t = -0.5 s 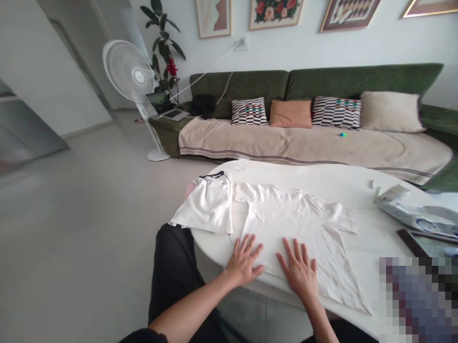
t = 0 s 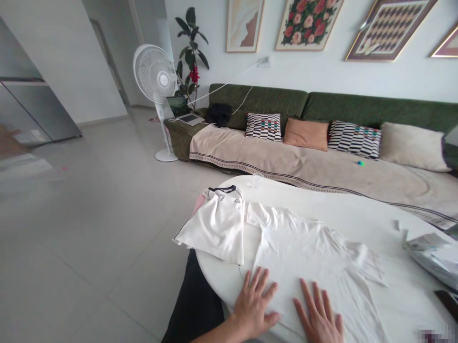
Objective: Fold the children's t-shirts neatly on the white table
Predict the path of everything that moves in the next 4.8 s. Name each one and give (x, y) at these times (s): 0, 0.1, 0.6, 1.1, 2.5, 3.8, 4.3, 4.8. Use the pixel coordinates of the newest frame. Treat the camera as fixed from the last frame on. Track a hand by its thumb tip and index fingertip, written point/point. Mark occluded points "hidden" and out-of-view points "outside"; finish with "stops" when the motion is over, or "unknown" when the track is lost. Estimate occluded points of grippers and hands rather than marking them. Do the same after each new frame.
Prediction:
white t-shirt with cartoon print: (311, 267) (311, 267) (311, 267) (311, 267) (311, 267) (329, 276) (329, 284) (329, 283)
right hand: (302, 307)/(300, 284) (302, 308)/(298, 285) (302, 307)/(303, 283) (302, 311)/(299, 286) (300, 304)/(305, 283) (313, 310)/(308, 309) (317, 332)/(310, 318) (281, 310)/(292, 283)

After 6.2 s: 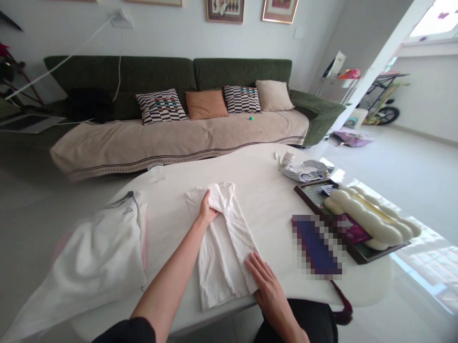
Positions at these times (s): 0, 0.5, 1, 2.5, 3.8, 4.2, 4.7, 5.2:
white t-shirt with cartoon print: (225, 243) (222, 243) (223, 242) (219, 246) (215, 248) (214, 252) (205, 265) (211, 243)
left hand: (211, 193)/(218, 196) (204, 202)/(199, 196) (203, 207)/(202, 198) (203, 209)/(198, 196) (213, 319)/(218, 271) (192, 322)/(212, 303) (187, 274)/(196, 269) (192, 218)/(193, 217)
right hand: (266, 292)/(245, 261) (251, 291)/(241, 270) (243, 193)/(237, 192) (211, 212)/(216, 197) (240, 328)/(231, 279) (259, 320)/(231, 292) (237, 250)/(235, 252) (230, 213)/(229, 212)

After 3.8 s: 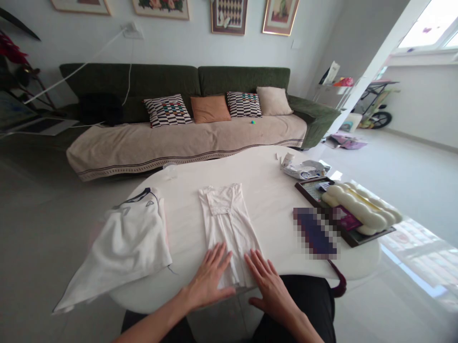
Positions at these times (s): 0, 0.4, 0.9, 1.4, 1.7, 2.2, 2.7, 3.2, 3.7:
white t-shirt with cartoon print: (230, 233) (229, 236) (227, 241) (226, 230) (224, 228) stops
left hand: (231, 289)/(233, 251) (213, 292)/(230, 276) (214, 246)/(219, 245) (207, 209)/(208, 209) (208, 208)/(207, 207) (205, 209)/(204, 200) (221, 219)/(219, 205) (221, 219)/(217, 204) (223, 242)/(218, 224)
right hand: (254, 297)/(245, 258) (269, 289)/(245, 268) (250, 231)/(248, 233) (240, 205)/(239, 205) (239, 205)/(238, 198) (237, 209)/(236, 199) (223, 216)/(224, 204) (226, 212)/(234, 200) (228, 235)/(233, 217)

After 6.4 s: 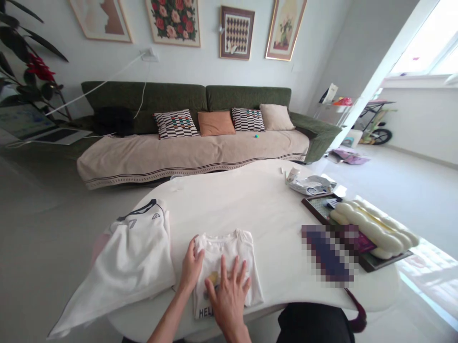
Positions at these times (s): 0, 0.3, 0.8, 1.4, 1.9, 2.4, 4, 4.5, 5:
white t-shirt with cartoon print: (227, 269) (243, 243) (270, 197) (276, 193) stops
white number 7 jersey with navy trim: (129, 262) (129, 262) (129, 262) (129, 262) (129, 262) (123, 256) (239, 245) (235, 203) (240, 250)
right hand: (212, 279)/(225, 256) (233, 251)/(241, 234) (263, 201)/(269, 194) (263, 202)/(267, 197) (232, 282)/(233, 263) (235, 286)/(234, 267) unknown

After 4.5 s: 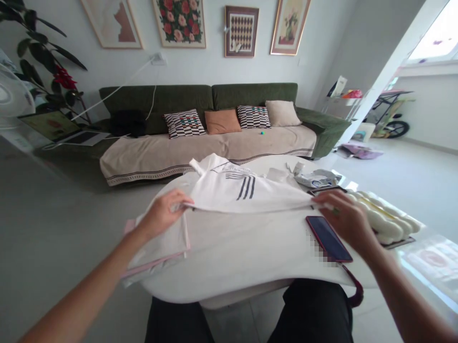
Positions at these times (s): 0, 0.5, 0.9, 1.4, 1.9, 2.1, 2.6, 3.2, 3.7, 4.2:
white number 7 jersey with navy trim: (243, 189) (247, 233) (246, 240) (246, 238) (248, 233) stops
left hand: (188, 208)/(194, 208) (205, 278)/(211, 282) (225, 219)/(228, 215) (231, 210)/(228, 200) unknown
right hand: (320, 209)/(314, 206) (309, 273)/(299, 271) (293, 233)/(289, 232) (285, 204)/(289, 205) (285, 197)/(285, 195) (280, 198)/(280, 193) (252, 205)/(254, 196) (253, 204)/(258, 196) unknown

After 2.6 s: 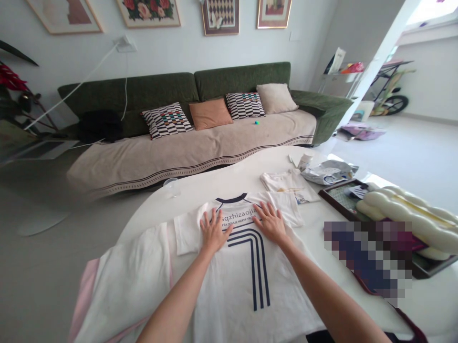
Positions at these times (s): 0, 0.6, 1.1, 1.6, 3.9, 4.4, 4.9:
white number 7 jersey with navy trim: (252, 261) (252, 261) (252, 261) (252, 261) (277, 266) (294, 292) (294, 292)
left hand: (232, 225)/(221, 210) (221, 223)/(211, 211) (227, 232)/(221, 216) (234, 267)/(228, 244) (233, 198)/(232, 196) (246, 239)/(243, 221) (247, 235)/(243, 218)

